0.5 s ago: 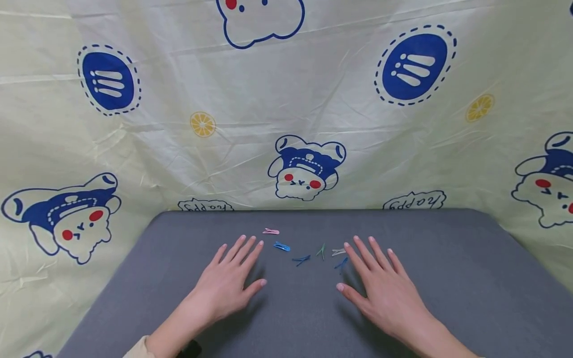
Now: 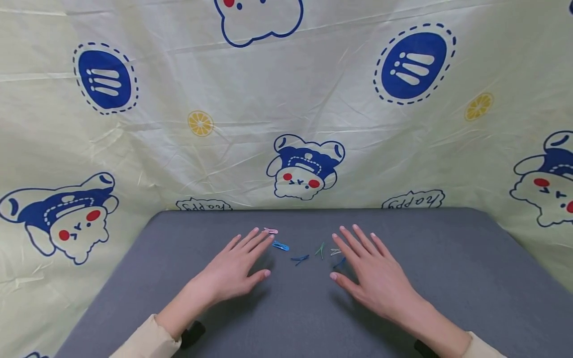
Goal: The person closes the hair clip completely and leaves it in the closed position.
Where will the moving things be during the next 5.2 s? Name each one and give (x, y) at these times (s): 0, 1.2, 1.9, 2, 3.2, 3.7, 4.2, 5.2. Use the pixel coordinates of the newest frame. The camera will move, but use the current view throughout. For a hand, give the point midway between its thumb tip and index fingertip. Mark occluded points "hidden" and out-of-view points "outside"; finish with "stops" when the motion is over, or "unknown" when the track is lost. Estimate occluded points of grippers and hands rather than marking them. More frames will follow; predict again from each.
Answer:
left hand: (283, 253) (294, 254) (295, 256) (296, 255) (295, 254) (291, 251) (289, 247) (295, 252)
right hand: (341, 255) (324, 248) (315, 253) (314, 254) (313, 255) (313, 255) (312, 252) (321, 256)

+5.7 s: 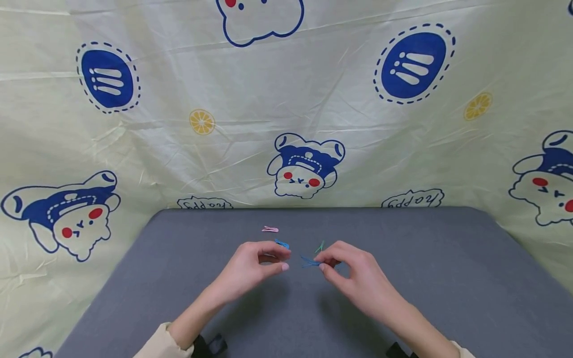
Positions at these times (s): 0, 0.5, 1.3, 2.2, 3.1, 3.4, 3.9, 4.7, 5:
blue hair clip: (312, 263) (314, 279) (316, 286) (310, 292) (309, 294) (309, 293) (308, 290) (301, 278) (295, 276)
left hand: (301, 259) (305, 274) (315, 284) (316, 292) (316, 294) (315, 294) (315, 291) (307, 279) (301, 277)
right hand: (325, 265) (330, 281) (332, 285) (324, 291) (324, 293) (323, 294) (322, 289) (316, 280) (310, 276)

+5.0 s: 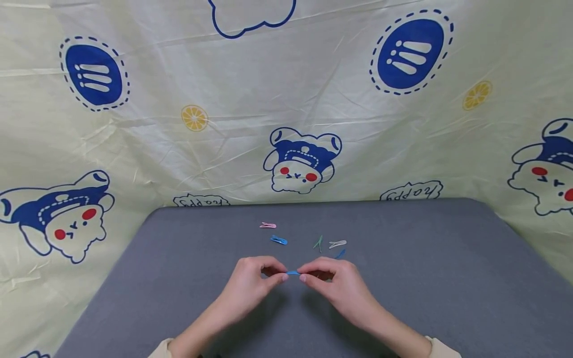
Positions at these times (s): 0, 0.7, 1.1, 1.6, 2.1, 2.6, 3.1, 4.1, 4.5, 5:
blue hair clip: (293, 273) (285, 273) (281, 277) (279, 278) (278, 281) stops
left hand: (299, 274) (290, 272) (285, 277) (282, 278) (282, 280) (281, 281) (283, 274) (308, 254) (314, 249) (316, 250)
right hand: (308, 273) (299, 275) (297, 279) (294, 279) (294, 281) (294, 283) (297, 281) (327, 247) (332, 236) (332, 236)

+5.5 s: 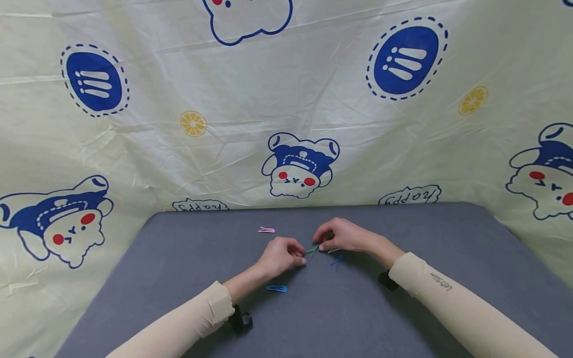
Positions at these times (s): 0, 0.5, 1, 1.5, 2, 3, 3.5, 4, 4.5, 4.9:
green hair clip: (313, 250) (311, 251) (313, 248) (317, 251) (318, 254) (318, 268) (319, 281) (318, 287) (314, 295) (310, 298)
left hand: (315, 256) (314, 256) (309, 255) (303, 253) (305, 256) (300, 266) (304, 277) (311, 286) (317, 293) (318, 296)
right hand: (327, 244) (326, 247) (327, 246) (331, 249) (333, 253) (332, 268) (333, 278) (334, 285) (330, 292) (326, 295)

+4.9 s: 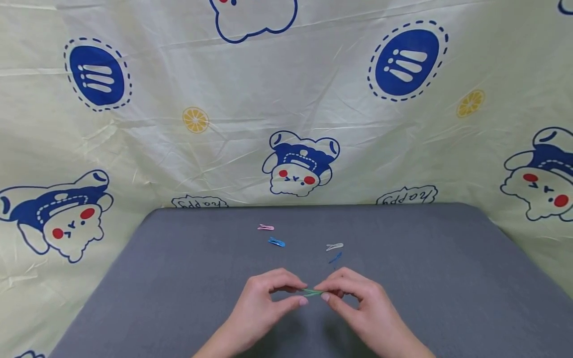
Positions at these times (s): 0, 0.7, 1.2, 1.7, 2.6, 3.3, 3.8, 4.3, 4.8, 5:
green hair clip: (312, 292) (309, 296) (309, 297) (309, 295) (308, 291) (308, 280) (305, 279) (306, 281) stops
left hand: (319, 292) (315, 294) (315, 298) (316, 298) (315, 292) (312, 281) (310, 279) (309, 281) stops
right hand: (327, 291) (323, 293) (324, 296) (323, 293) (323, 288) (320, 283) stops

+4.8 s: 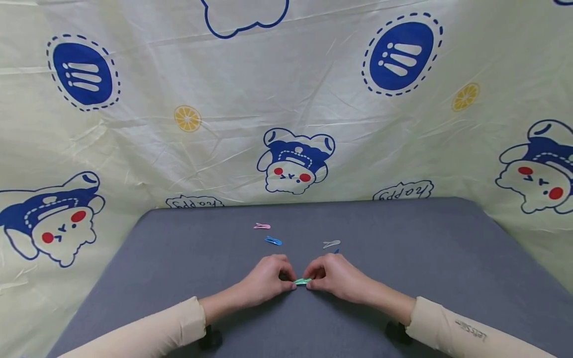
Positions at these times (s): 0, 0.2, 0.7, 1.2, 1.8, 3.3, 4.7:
blue hair clip: (337, 252) (337, 252) (337, 252) (337, 252) (337, 252) (332, 257) (320, 258)
left hand: (306, 283) (306, 284) (306, 284) (306, 280) (321, 263) (328, 259) (312, 258)
right hand: (315, 281) (315, 282) (315, 283) (320, 278) (341, 257) (345, 254) (335, 256)

